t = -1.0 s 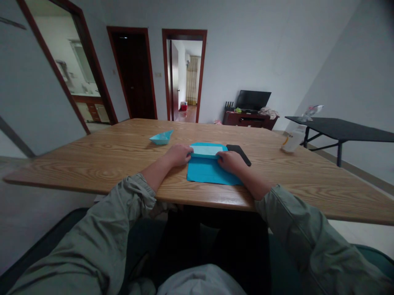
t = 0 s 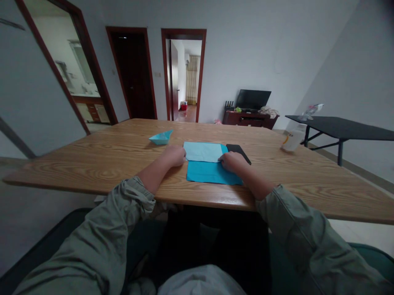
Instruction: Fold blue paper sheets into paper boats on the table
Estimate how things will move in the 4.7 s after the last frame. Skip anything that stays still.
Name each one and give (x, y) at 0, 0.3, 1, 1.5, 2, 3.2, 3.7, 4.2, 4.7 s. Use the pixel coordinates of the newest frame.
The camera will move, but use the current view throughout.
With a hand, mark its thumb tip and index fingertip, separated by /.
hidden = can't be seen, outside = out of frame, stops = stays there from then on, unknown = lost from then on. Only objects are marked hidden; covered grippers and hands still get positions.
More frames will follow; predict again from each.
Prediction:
left hand: (185, 158)/(182, 159) (205, 168)/(201, 168) (212, 167)/(206, 158) (212, 168)/(208, 158) (206, 163)/(206, 151) (201, 160)/(201, 157) (201, 160)/(201, 158) (201, 160)/(201, 158) (200, 152)/(200, 151)
right hand: (223, 162)/(221, 161) (217, 164)/(222, 166) (217, 166)/(221, 163) (214, 161)/(217, 160) (219, 161)/(215, 158) (215, 163)/(216, 159) (221, 162)/(214, 154) (219, 160)/(215, 153) (216, 149)/(216, 148)

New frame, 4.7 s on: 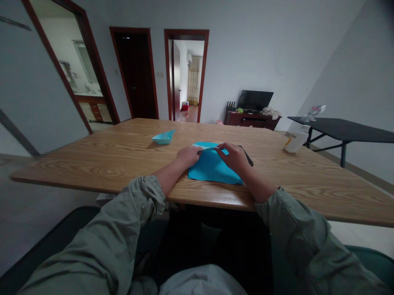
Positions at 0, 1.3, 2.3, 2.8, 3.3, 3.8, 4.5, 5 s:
light blue folded paper sheet: (205, 148) (206, 162) (204, 162) (204, 162) (201, 161) (201, 154) stops
left hand: (202, 152)/(202, 151) (194, 150)/(198, 151) (200, 163)/(201, 156) (191, 168)/(191, 153) (200, 161)/(202, 151) (200, 152)/(199, 153) (191, 154)/(189, 148) (192, 156)/(192, 148)
right hand: (218, 149)/(218, 149) (222, 158)/(215, 156) (209, 163)/(212, 154) (213, 173)/(215, 157) (205, 173)/(202, 158) (209, 152)/(213, 145) (217, 157)/(219, 156) (219, 158)/(219, 156)

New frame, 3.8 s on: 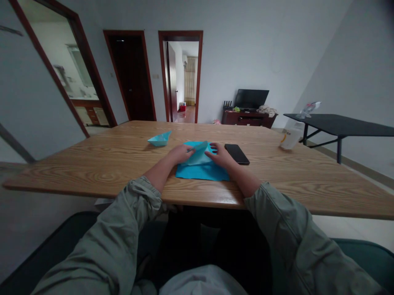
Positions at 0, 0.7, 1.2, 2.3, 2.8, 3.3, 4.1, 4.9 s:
light blue folded paper sheet: (198, 155) (200, 157) (200, 156) (194, 159) (194, 161) (201, 163) stops
left hand: (197, 152)/(196, 154) (188, 155)/(185, 149) (189, 157)/(188, 149) (191, 153)/(191, 151) (193, 157)/(194, 156) (200, 168)/(203, 162) (199, 173)/(203, 164) (195, 166)/(196, 155)
right hand: (205, 153)/(209, 145) (214, 157)/(216, 156) (215, 158)/(216, 156) (203, 169)/(201, 157) (200, 169)/(200, 154) (204, 169)/(203, 156) (207, 174)/(203, 160) (213, 162)/(210, 154)

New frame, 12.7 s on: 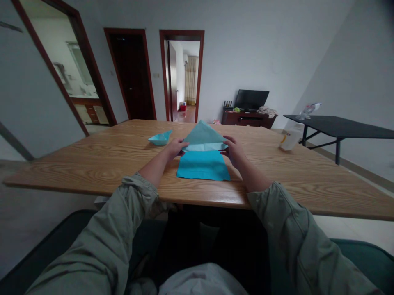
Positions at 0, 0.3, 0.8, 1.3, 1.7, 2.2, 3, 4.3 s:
light blue folded paper sheet: (203, 138) (202, 140) (201, 141) (198, 140) (200, 138) (201, 143) (199, 153) (198, 155)
left hand: (191, 144)/(188, 145) (190, 146)/(186, 147) (186, 143)/(187, 135) (176, 142)/(184, 136) (182, 139)/(185, 135) (185, 146)/(186, 147) (183, 156)/(182, 149) (181, 158)/(180, 152)
right hand: (223, 143)/(223, 138) (220, 145)/(220, 143) (221, 147)/(221, 145) (221, 147)/(217, 141) (223, 141)/(219, 142) (220, 144)/(217, 146) (216, 159)/(215, 152) (216, 159)/(216, 159)

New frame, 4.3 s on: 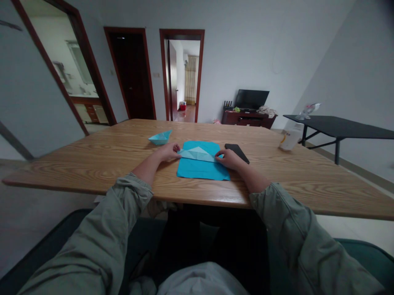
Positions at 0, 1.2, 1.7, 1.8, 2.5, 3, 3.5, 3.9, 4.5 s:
light blue folded paper sheet: (198, 154) (199, 155) (201, 155) (201, 155) (199, 153) (200, 154) (201, 151) (206, 139) (203, 137)
black smartphone: (237, 152) (237, 152) (235, 150) (238, 151) (250, 153) stops
left hand: (181, 157)/(179, 151) (183, 155)/(180, 157) (185, 157)/(186, 156) (185, 157)/(186, 156) (189, 157)/(190, 155) (187, 160)/(185, 158) (192, 150)/(190, 150) (194, 133)/(194, 136) (207, 140)/(203, 137)
right hand: (216, 159)/(216, 158) (215, 157)/(217, 158) (232, 154)/(240, 146) (235, 154)/(243, 145) (204, 156)/(203, 150) (204, 161)/(210, 152) (206, 157)/(207, 146) (211, 145)/(207, 146) (204, 143)/(199, 146)

